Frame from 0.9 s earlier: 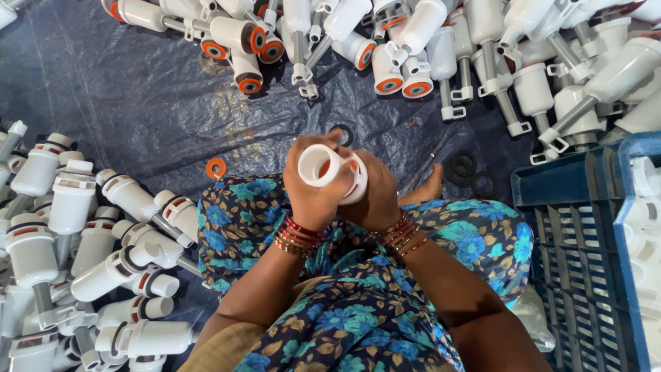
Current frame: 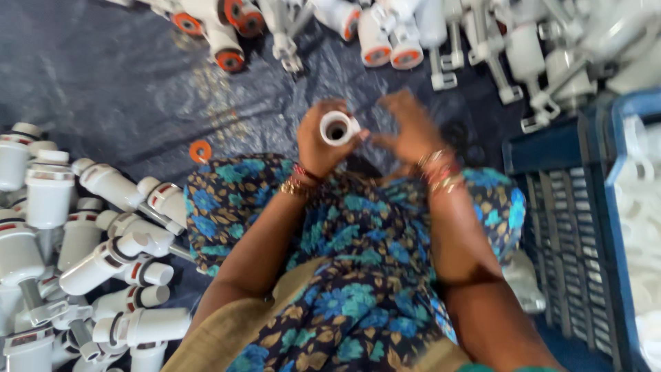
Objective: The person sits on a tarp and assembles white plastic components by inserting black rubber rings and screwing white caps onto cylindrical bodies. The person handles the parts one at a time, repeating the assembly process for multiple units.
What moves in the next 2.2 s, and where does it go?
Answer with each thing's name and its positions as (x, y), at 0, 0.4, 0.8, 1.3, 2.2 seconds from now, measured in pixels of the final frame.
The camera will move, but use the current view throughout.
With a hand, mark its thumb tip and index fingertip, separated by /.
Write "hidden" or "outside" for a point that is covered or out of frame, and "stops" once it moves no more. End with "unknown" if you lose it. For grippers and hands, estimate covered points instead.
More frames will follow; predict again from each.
white cylindrical plastic valve body: (337, 129) (316, 130) (293, 121) (310, 126) (322, 98)
left hand: (366, 136)/(344, 109) (329, 139)/(312, 111) (305, 125)/(286, 104) (311, 143)/(309, 106) (308, 106)/(317, 81)
right hand: (379, 139)/(386, 102) (433, 123)/(452, 123) (432, 126)/(446, 125) (360, 112)/(357, 96) (325, 112)/(328, 81)

